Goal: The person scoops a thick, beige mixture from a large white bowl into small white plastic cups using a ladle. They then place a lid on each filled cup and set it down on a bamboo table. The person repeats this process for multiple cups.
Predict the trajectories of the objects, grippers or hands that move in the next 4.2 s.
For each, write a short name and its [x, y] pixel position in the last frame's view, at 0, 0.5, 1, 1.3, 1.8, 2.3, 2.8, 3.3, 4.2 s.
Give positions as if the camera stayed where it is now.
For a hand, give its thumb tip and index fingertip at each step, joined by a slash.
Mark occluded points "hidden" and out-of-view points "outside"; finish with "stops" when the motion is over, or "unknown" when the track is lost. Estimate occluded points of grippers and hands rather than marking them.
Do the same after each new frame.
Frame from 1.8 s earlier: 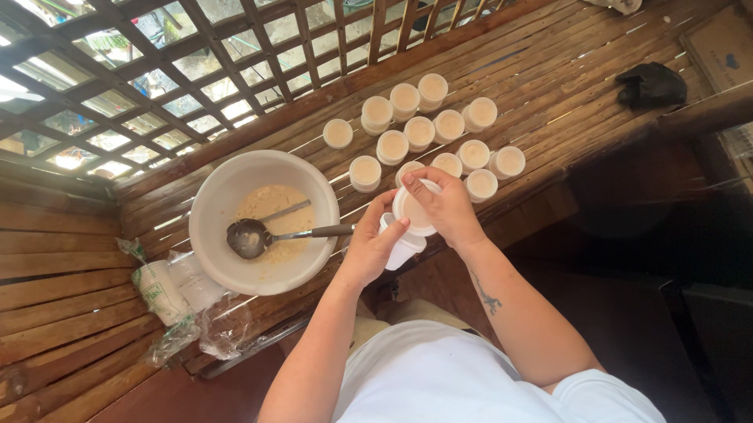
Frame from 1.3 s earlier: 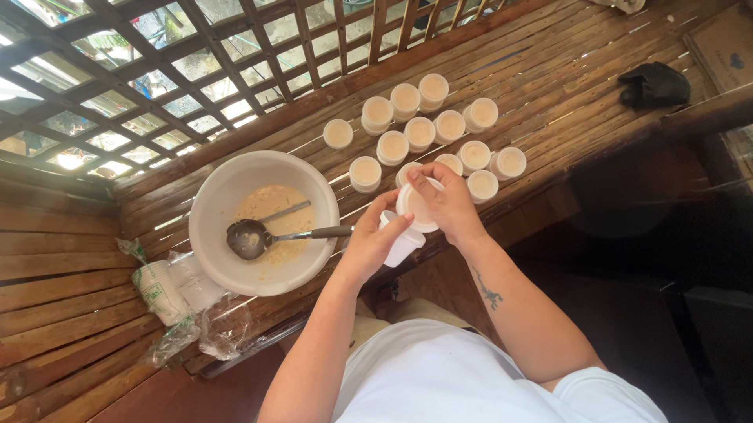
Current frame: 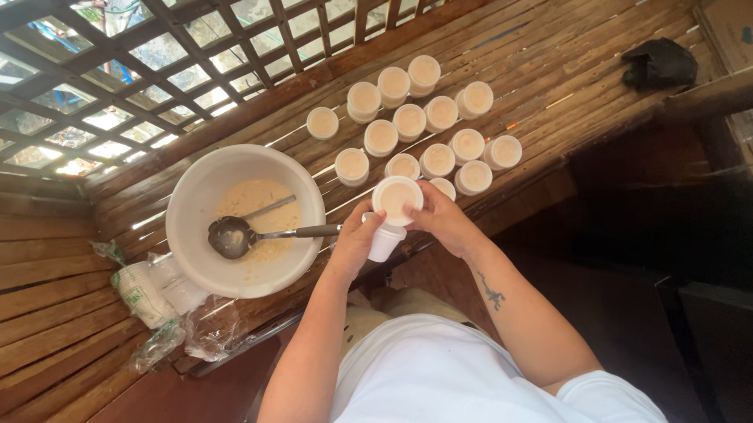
filled white plastic cup with lid: [398, 201] [392, 205] [338, 125] [322, 116] [313, 114] [314, 120] stops
white plastic cup: [384, 241] [374, 239] [285, 197] [250, 215] [238, 219] [221, 236] [187, 244] [117, 302] [96, 345]
metal ladle with dark handle: [275, 235] [275, 235] [275, 235] [275, 235] [275, 235] [275, 235] [275, 235] [275, 235] [241, 275]
left hand: [382, 211]/[387, 204] [376, 212]/[380, 207] [264, 182]/[268, 162] [225, 207]/[234, 186] [212, 213]/[225, 190] [193, 235]/[212, 209] [150, 256]/[176, 218] [83, 333]/[98, 271] [110, 351]/[73, 306]
right hand: [407, 202]/[400, 190] [388, 174]/[378, 185] [343, 114]/[342, 117] [326, 105]/[332, 110] [318, 123]/[319, 100] [308, 130]/[302, 130] [310, 134]/[301, 127] [282, 193]/[276, 169] [262, 310]/[255, 296]

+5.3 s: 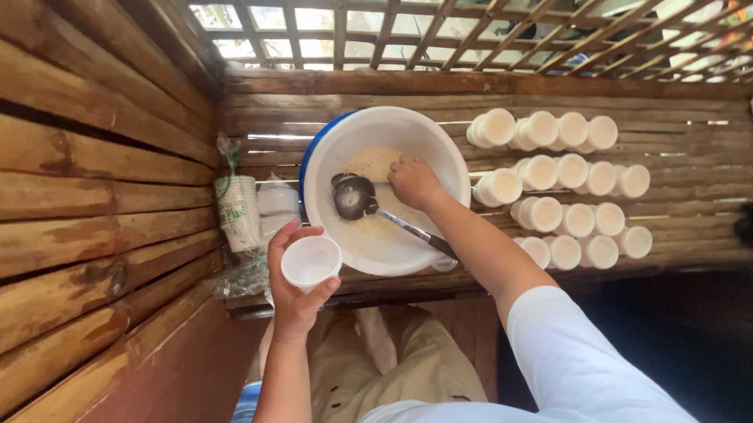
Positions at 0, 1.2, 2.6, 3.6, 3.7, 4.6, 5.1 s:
white plastic cup: [312, 263] [303, 265] [321, 263] [341, 269] [341, 270] [336, 273] [334, 275]
metal ladle with dark handle: [402, 224] [402, 224] [408, 236] [410, 251] [420, 249] [415, 220] [415, 238]
long metal spoon: [379, 184] [402, 135] [419, 141] stops
left hand: [338, 278]/[295, 224] [325, 278]/[286, 224] [348, 277]/[305, 227] [363, 275]/[326, 242] [362, 277]/[325, 242] [354, 281]/[322, 244] [354, 281]/[321, 245]
right hand: [395, 183]/[397, 185] [420, 122]/[426, 120] [450, 266]/[458, 250] [466, 299]/[452, 275] [477, 299]/[463, 275] [446, 273]/[447, 249] [471, 289]/[461, 267]

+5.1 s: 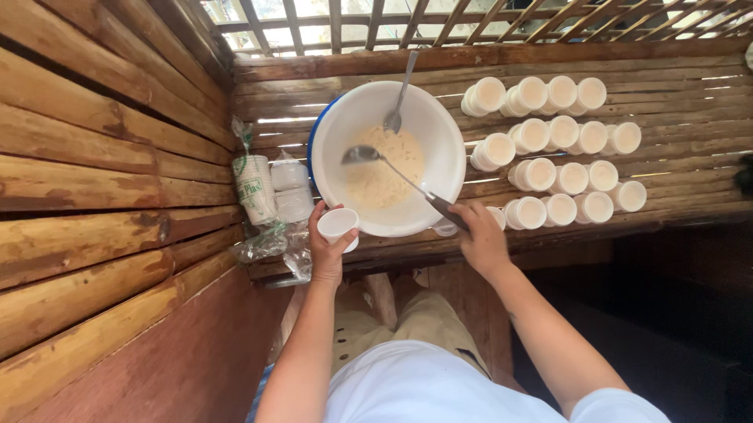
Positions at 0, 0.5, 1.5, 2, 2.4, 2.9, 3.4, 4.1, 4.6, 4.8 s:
white plastic cup: [338, 227] [335, 226] [333, 224] [337, 224] [337, 224] [355, 182] [393, 137] [348, 163] [332, 197] [332, 199]
metal ladle with dark handle: [407, 181] [419, 202] [442, 182] [419, 195] [407, 211] [471, 194] [493, 179] [479, 170] [448, 202] [420, 223]
left hand: [356, 230]/[325, 201] [351, 228]/[321, 202] [352, 227]/[321, 201] [355, 228]/[325, 202] [353, 226]/[325, 201] [372, 201]/[341, 165] [402, 157]/[382, 114] [367, 177]/[335, 148] [353, 212]/[321, 186] [352, 213]/[321, 187]
right hand: [463, 230]/[453, 209] [485, 237]/[466, 219] [477, 235]/[472, 210] [440, 255]/[444, 230] [447, 238]/[445, 225] [510, 247]/[512, 224] [527, 263]/[536, 232] [512, 236]/[519, 209] [469, 251]/[467, 229] [438, 271]/[445, 257]

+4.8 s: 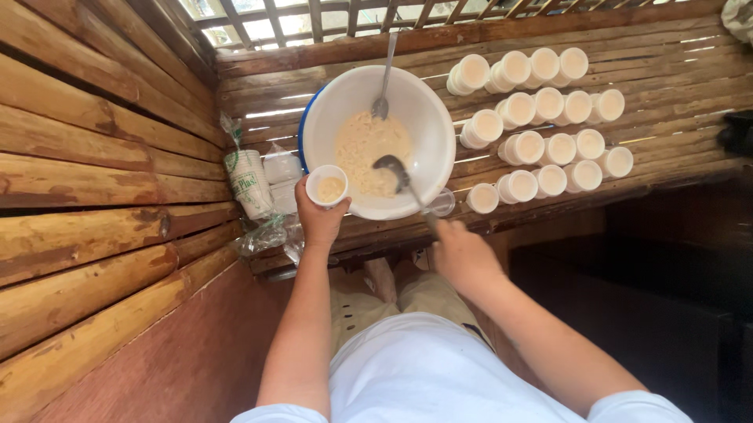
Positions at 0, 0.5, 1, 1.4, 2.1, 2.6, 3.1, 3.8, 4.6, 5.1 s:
white plastic cup: [327, 186] [321, 187] [339, 171] [384, 132] [368, 125] [323, 189] [325, 191] [324, 181] [387, 126] [358, 139]
metal ladle with dark handle: [415, 197] [372, 173] [444, 166] [470, 156] [460, 156] [398, 141] [383, 172] [441, 183] [475, 162] [475, 159]
left hand: [349, 198]/[315, 175] [344, 199]/[311, 177] [359, 185]/[325, 159] [397, 153]/[373, 115] [386, 144]/[353, 111] [346, 200]/[306, 179] [348, 203]/[312, 182] [346, 193]/[310, 171] [404, 143]/[375, 108] [378, 150]/[338, 125]
right hand: [437, 246]/[442, 231] [408, 193]/[409, 187] [491, 214]/[488, 192] [530, 241]/[536, 209] [510, 248]/[521, 219] [421, 198]/[422, 172] [425, 224]/[417, 199] [498, 221]/[490, 203] [544, 263]/[553, 235] [532, 230]/[529, 205]

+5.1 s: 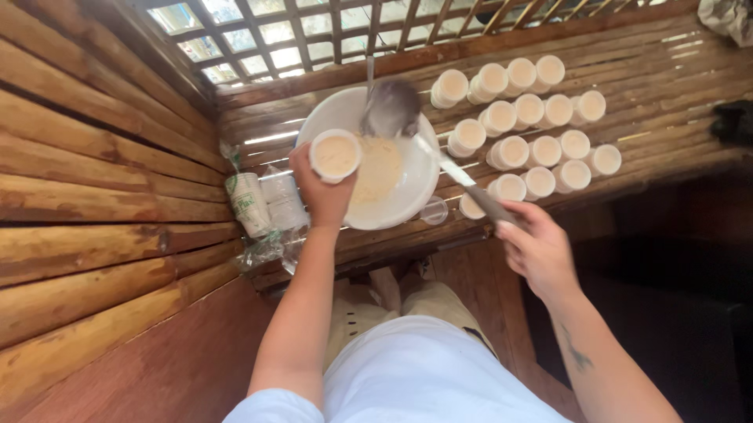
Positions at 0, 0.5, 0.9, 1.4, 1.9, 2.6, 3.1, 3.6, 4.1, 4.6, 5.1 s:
white plastic cup: [335, 155] [352, 178] [404, 174] [448, 165] [508, 164] [546, 157] [551, 155] [584, 131] [576, 137] [581, 140] [568, 157]
white plastic cup: hidden hidden hidden hidden hidden [527, 170] [531, 168] [506, 162] [467, 162] [470, 170] [470, 170]
metal ladle with dark handle: [447, 166] [367, 177] stops
clear plastic lid: [434, 210] [434, 210] [428, 208] [505, 177] [535, 158] [571, 152] [576, 149] [603, 130] [591, 136] [596, 138] [596, 145]
left hand: [355, 164]/[315, 143] [375, 190]/[338, 163] [417, 190]/[397, 154] [455, 183]/[440, 145] [508, 180]/[509, 137] [538, 180]/[536, 135] [545, 179]/[541, 135] [514, 171]/[497, 145] [472, 171]/[454, 149] [523, 157]/[503, 134] [547, 138]/[558, 126]
right hand: [503, 227]/[500, 205] [406, 220]/[401, 213] [430, 222]/[432, 194] [486, 196]/[507, 160] [515, 185]/[524, 127] [555, 179]/[551, 129] [564, 176]/[558, 128] [583, 155]/[591, 104] [573, 159]/[583, 115] stops

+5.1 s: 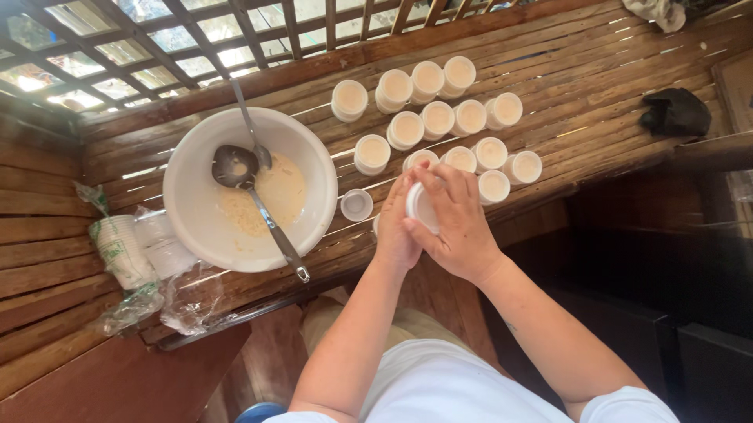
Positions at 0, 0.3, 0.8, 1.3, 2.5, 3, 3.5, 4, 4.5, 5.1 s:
white plastic cup: [420, 207] [420, 210] [418, 215] [424, 213] [447, 210] [446, 208] [449, 201] [447, 194] stops
clear plastic lid: [422, 207] [421, 210] [418, 214] [425, 210] [450, 208] [449, 206] [451, 200] [449, 193] stops
left hand: [406, 180]/[423, 163] [412, 187]/[426, 169] [415, 197]/[427, 179] [419, 201]/[431, 179] [438, 204]/[444, 166] [440, 221]/[443, 166] [436, 183]/[428, 171] [432, 179]/[426, 189] [441, 186]/[429, 195] [471, 242]/[453, 150]
right hand: [405, 222]/[418, 169] [416, 220]/[416, 175] [412, 229]/[407, 190] [414, 227]/[408, 198] [454, 175]/[455, 187] [458, 172]/[460, 188] [468, 169]/[463, 181] [464, 163]/[464, 178] [475, 162]/[466, 175] [467, 158]/[463, 172]

